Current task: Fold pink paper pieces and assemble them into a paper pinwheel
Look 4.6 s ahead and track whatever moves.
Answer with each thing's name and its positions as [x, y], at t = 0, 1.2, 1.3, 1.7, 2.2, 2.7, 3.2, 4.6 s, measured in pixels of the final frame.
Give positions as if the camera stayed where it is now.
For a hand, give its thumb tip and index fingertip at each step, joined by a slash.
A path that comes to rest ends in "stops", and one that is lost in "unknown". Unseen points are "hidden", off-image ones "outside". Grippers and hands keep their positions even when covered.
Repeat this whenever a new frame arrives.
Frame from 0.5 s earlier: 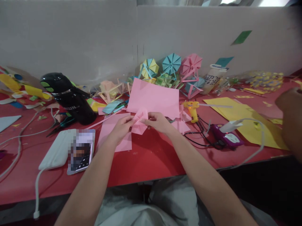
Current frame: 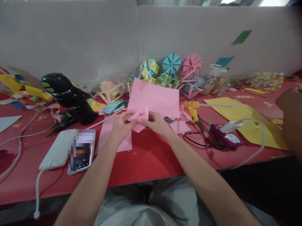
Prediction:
left hand: [139, 120]/[135, 114] [135, 115]/[133, 110] [135, 115]/[133, 110] [135, 116]/[133, 109] [135, 115]/[134, 110] [134, 115]/[133, 111] [131, 113]/[129, 110] [139, 119]/[136, 115]

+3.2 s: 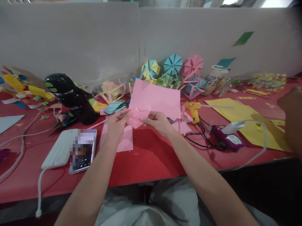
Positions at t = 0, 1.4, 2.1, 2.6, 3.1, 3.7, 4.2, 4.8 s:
small folded pink paper: [137, 117] [141, 117] [143, 116] [140, 118] [135, 120] [141, 123] [141, 127] [140, 122]
left hand: [133, 114]/[131, 110] [140, 119]/[137, 115] [138, 121]/[138, 119] [138, 121]/[140, 122] [134, 118]/[132, 114] [140, 127]/[141, 119] [142, 129]/[142, 122] [141, 126]/[139, 124]
right hand: [141, 120]/[141, 118] [140, 121]/[140, 121] [147, 111]/[151, 121] [142, 122]/[144, 125] [137, 133]/[135, 122] [142, 118]/[141, 118] [142, 121]/[142, 124] [141, 122]/[141, 118]

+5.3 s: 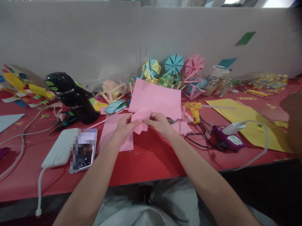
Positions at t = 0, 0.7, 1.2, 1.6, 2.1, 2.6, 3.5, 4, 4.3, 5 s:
left hand: [142, 120]/[141, 117] [136, 118]/[139, 116] [138, 117]/[136, 113] [140, 118]/[140, 120] [141, 119]/[140, 121] [140, 120]/[139, 122] [137, 118]/[136, 119] [140, 120]/[138, 116] [142, 118]/[139, 117] [136, 116]/[134, 118]
right hand: [142, 119]/[142, 121] [145, 120]/[145, 116] [150, 110]/[148, 114] [144, 121]/[141, 116] [144, 120]/[142, 116] [145, 120]/[143, 115] [143, 117]/[145, 118] [142, 120]/[143, 121] [143, 118]/[142, 120] [141, 121]/[135, 118]

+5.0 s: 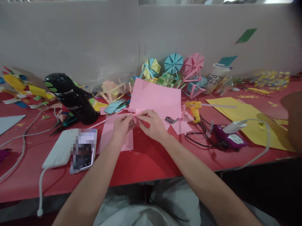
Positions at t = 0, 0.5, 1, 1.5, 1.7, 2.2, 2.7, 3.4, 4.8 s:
left hand: [135, 116]/[133, 118] [137, 117]/[135, 115] [134, 115]/[131, 114] [135, 115]/[133, 113] [135, 114]/[133, 113] [135, 114]/[133, 113] [136, 114]/[134, 114] [136, 115]/[136, 116] [136, 119]/[133, 111]
right hand: [140, 121]/[135, 118] [143, 119]/[142, 114] [142, 119]/[138, 112] [143, 113]/[144, 119] [141, 115]/[145, 121] stops

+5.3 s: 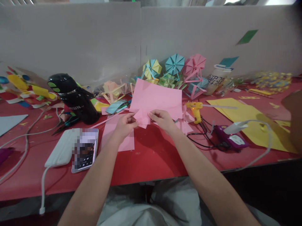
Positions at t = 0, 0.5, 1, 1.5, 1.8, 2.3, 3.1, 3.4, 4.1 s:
small folded pink paper: [143, 118] [145, 128] [139, 121] [142, 124] stops
left hand: [140, 124]/[140, 115] [146, 132]/[143, 131] [138, 121]/[138, 114] [141, 125]/[140, 117] [140, 125]/[139, 120] [142, 124]/[137, 122] [144, 124]/[137, 122] [144, 121]/[140, 123] [143, 120]/[141, 121]
right hand: [147, 114]/[149, 119] [145, 120]/[146, 124] [142, 122]/[143, 116] [143, 120]/[138, 117] [142, 122]/[137, 118] [144, 119]/[144, 116] [143, 120]/[146, 122] [144, 119]/[146, 123] [144, 119]/[143, 119]

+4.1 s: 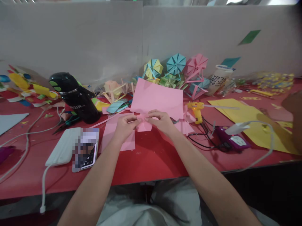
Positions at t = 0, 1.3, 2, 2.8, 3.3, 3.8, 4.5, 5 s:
left hand: [144, 120]/[142, 121] [142, 121]/[138, 118] [143, 122]/[138, 116] [141, 120]/[141, 119] [138, 133]/[144, 131] [140, 127]/[140, 131] [136, 130]/[139, 129] [139, 129]/[142, 130]
right hand: [145, 119]/[144, 118] [146, 117]/[147, 115] [143, 121]/[148, 124] [144, 121]/[144, 122] [148, 132]/[146, 131] [147, 127]/[145, 128] [149, 128]/[144, 130] [144, 130]/[142, 133]

